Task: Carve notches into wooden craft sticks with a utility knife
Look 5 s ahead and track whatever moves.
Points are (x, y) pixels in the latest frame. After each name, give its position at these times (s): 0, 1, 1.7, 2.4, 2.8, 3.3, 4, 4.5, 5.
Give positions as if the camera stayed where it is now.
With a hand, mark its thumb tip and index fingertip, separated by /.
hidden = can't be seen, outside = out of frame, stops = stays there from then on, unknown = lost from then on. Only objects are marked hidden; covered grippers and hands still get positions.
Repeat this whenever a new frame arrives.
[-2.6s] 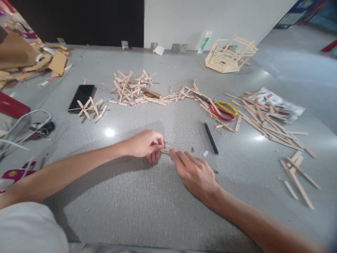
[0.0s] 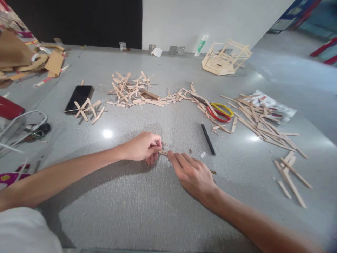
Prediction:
wooden craft stick: (163, 153) (180, 137) (191, 154) (178, 169) (182, 167) (184, 162) (185, 157) (178, 160) (178, 162)
metal utility knife: (191, 163) (206, 159) (211, 160) (207, 166) (207, 164) (213, 159) (207, 157) (199, 162) (200, 163)
left hand: (165, 148)/(158, 153) (165, 138)/(167, 140) (175, 157)/(183, 158) (179, 165)/(175, 174) (178, 165)/(174, 172) (177, 139)/(170, 151) (177, 155)/(181, 156) (171, 159)/(176, 164) (172, 159)/(174, 166)
right hand: (178, 159)/(171, 155) (188, 157)/(192, 135) (194, 156)/(191, 153) (190, 162)/(187, 165) (193, 161)/(189, 165) (199, 156)/(195, 159) (192, 157)/(189, 157) (184, 159)/(182, 159) (183, 161)/(181, 161)

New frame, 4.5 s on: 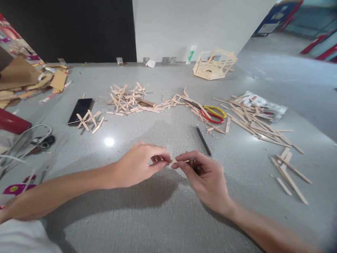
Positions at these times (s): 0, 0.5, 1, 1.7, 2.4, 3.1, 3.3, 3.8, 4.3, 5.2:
wooden craft stick: (173, 162) (173, 164) (170, 168) (180, 162) (173, 165) (176, 159) (178, 159) (173, 165) (173, 158) (164, 155)
metal utility knife: (192, 163) (193, 164) (189, 167) (198, 162) (192, 164) (198, 157) (197, 157) (192, 161) (195, 157) (193, 161)
left hand: (166, 162)/(171, 166) (168, 162)/(170, 168) (167, 168)/(165, 173) (172, 166)/(177, 167) (169, 165)/(169, 170) (168, 156)/(170, 162) (171, 159)/(177, 162) (167, 163)/(168, 169) (167, 157)/(168, 159) (161, 154)/(156, 160)
right hand: (179, 161)/(177, 161) (177, 163)/(176, 163) (175, 168)/(173, 169) (184, 162)/(183, 162) (179, 163)/(178, 165) (185, 158)/(183, 158) (184, 159)/(182, 159) (179, 162)/(178, 163) (182, 158)/(180, 158) (185, 158)/(174, 151)

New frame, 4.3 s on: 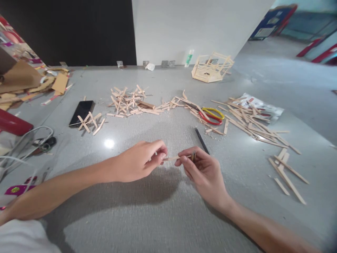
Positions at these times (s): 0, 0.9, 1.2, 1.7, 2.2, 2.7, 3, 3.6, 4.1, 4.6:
wooden craft stick: (172, 159) (164, 156) (164, 154) (165, 154) (165, 153) (163, 153) (163, 154) (163, 161) stops
metal utility knife: (193, 157) (191, 161) (192, 163) (192, 163) (192, 163) (190, 162) (189, 162) (192, 166) stops
left hand: (166, 158)/(167, 159) (161, 155)/(155, 161) (161, 155)/(156, 160) (161, 154)/(157, 160) (161, 153)/(156, 160) (162, 153)/(156, 160) (161, 154)/(155, 160) (162, 158)/(155, 164) (161, 157)/(153, 161) (162, 157)/(153, 161)
right hand: (181, 158)/(179, 159) (184, 159)/(173, 152) (182, 159)/(173, 154) (182, 159)/(172, 156) (182, 159)/(173, 155) (178, 158)/(170, 156) (178, 157)/(171, 156) (178, 163)/(172, 160) stops

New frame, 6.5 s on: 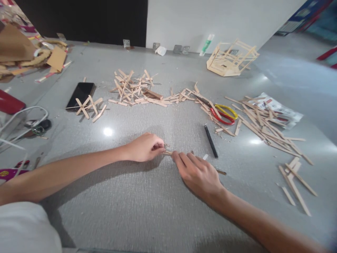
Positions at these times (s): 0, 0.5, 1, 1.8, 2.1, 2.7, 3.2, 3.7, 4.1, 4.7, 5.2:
metal utility knife: (198, 164) (199, 164) (200, 167) (196, 156) (195, 155) (196, 156) (198, 158) (198, 161) (202, 162) (200, 161) (200, 160)

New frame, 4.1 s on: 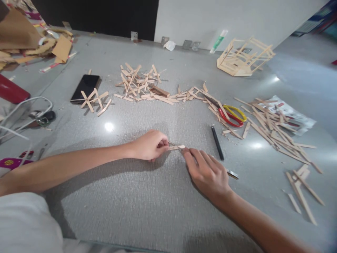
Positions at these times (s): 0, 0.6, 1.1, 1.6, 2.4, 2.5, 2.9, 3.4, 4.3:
wooden craft stick: (174, 148) (175, 147) (175, 148) (176, 148) (175, 148) (174, 148) (175, 147) (175, 147) (196, 119)
metal utility knife: (209, 163) (206, 162) (206, 161) (207, 161) (202, 155) (203, 156) (205, 159) (204, 156) (215, 148)
left hand: (172, 149)/(165, 155) (172, 149)/(165, 155) (170, 150)/(166, 155) (170, 149)/(165, 155) (169, 149)/(165, 156) (170, 149)/(165, 156) (171, 149)/(166, 155) (172, 149)/(166, 154) (185, 136)/(187, 137)
right hand: (188, 153)/(187, 153) (186, 154)/(183, 154) (187, 153)/(184, 157) (189, 154)/(184, 157) (180, 151)/(183, 157) (183, 152)/(182, 157) (188, 153)/(182, 156) (184, 151)/(181, 155) (208, 153)/(203, 144)

